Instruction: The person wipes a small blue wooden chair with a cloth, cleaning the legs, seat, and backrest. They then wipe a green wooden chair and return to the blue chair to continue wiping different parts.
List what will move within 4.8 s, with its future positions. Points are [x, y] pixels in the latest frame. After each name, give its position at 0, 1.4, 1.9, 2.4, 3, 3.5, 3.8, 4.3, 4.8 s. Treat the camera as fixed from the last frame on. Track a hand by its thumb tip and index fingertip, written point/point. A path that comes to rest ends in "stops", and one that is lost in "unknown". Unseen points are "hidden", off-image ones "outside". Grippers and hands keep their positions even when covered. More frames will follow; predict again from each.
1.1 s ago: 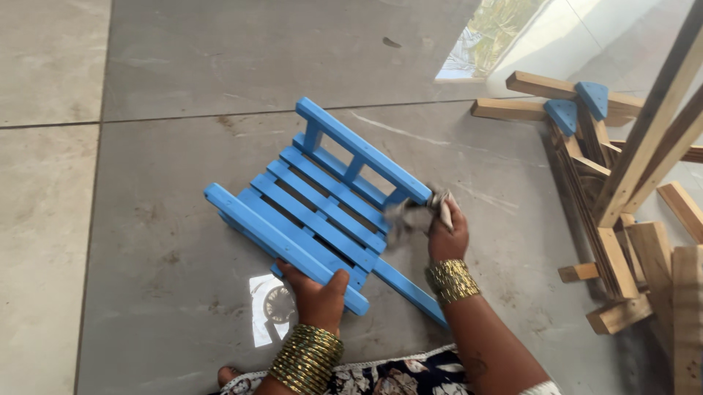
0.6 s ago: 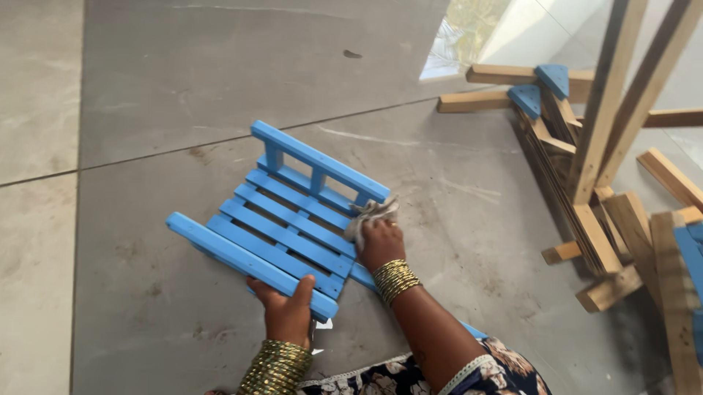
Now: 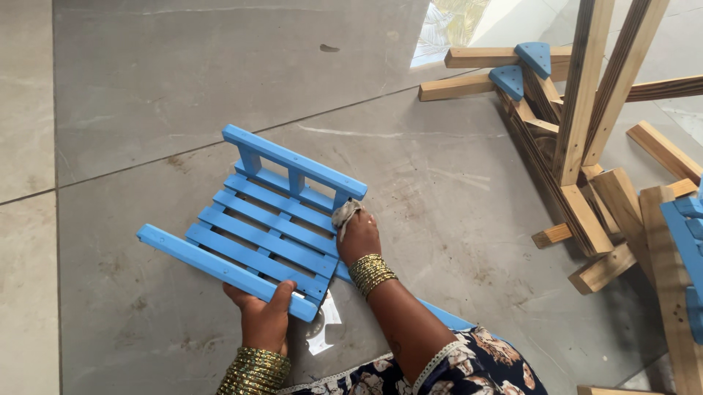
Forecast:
small blue wooden chair: [264, 232] [275, 237] [275, 238] [278, 245] [290, 249] [287, 250] [292, 248] stops
grey wiping cloth: [346, 213] [318, 199] [327, 197] [296, 228] [271, 190] [287, 174] [282, 189] [295, 182] [281, 197]
left hand: [290, 286]/[234, 269] [319, 296]/[248, 294] [322, 296]/[253, 297] [332, 296]/[260, 303] [335, 307]/[270, 308] [337, 310]/[272, 306] [341, 310]/[273, 310] [338, 310]/[272, 304] [342, 301]/[273, 300]
right hand: [341, 225]/[344, 210] [320, 206]/[319, 199] [328, 206]/[329, 199] [309, 235]/[297, 220] [273, 202]/[268, 198] [300, 178]/[303, 168] [294, 197]/[296, 173] [301, 189]/[303, 183] [298, 207]/[289, 187]

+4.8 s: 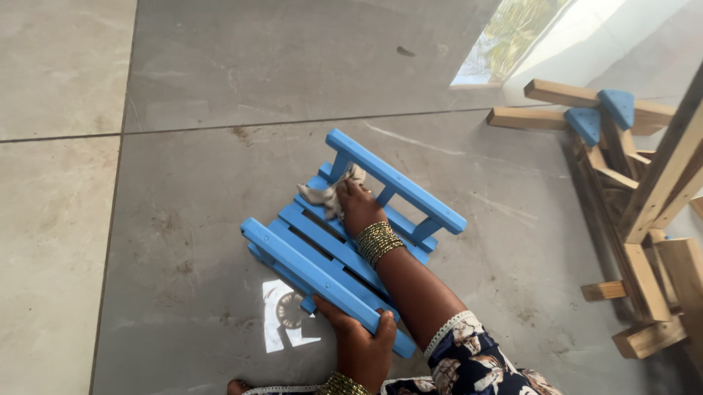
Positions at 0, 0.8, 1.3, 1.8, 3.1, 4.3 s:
small blue wooden chair: [341, 244] [346, 243] [351, 241] [346, 235] [344, 237] [356, 232]
grey wiping cloth: [332, 192] [364, 179] [392, 197] [398, 228] [372, 228] [298, 243]
left hand: [387, 314]/[313, 296] [385, 315]/[313, 292] [398, 309]/[319, 293] [388, 305]/[313, 285] [376, 317]/[311, 283] [369, 314]/[315, 269]
right hand: [346, 205]/[341, 184] [365, 183]/[369, 142] [403, 210]/[407, 178] [397, 244]/[408, 208] [377, 226]/[374, 208] [327, 266]/[308, 250]

